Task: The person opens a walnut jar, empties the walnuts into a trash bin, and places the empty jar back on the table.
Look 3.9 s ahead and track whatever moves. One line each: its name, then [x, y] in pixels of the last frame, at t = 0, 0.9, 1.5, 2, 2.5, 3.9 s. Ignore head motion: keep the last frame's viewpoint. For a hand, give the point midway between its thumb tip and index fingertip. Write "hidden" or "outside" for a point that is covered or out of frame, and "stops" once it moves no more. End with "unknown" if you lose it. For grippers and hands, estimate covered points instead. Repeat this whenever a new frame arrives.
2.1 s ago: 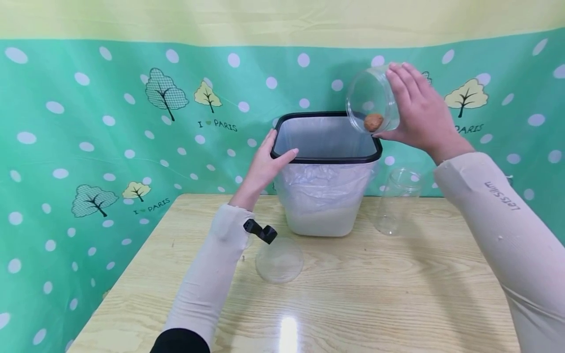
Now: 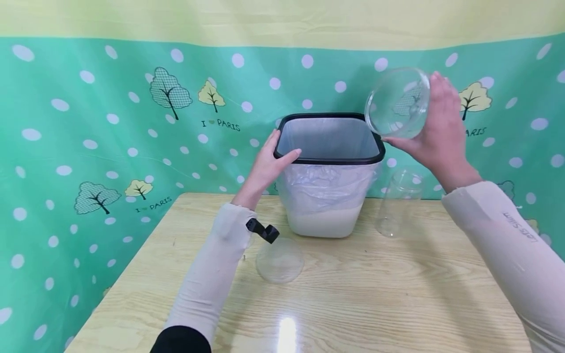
clear round jar: [398, 103] [426, 136] [422, 182] [378, 226] [358, 246] [350, 265]
right hand: [406, 108] [430, 138] [428, 186] [387, 228] [367, 245] [360, 260]

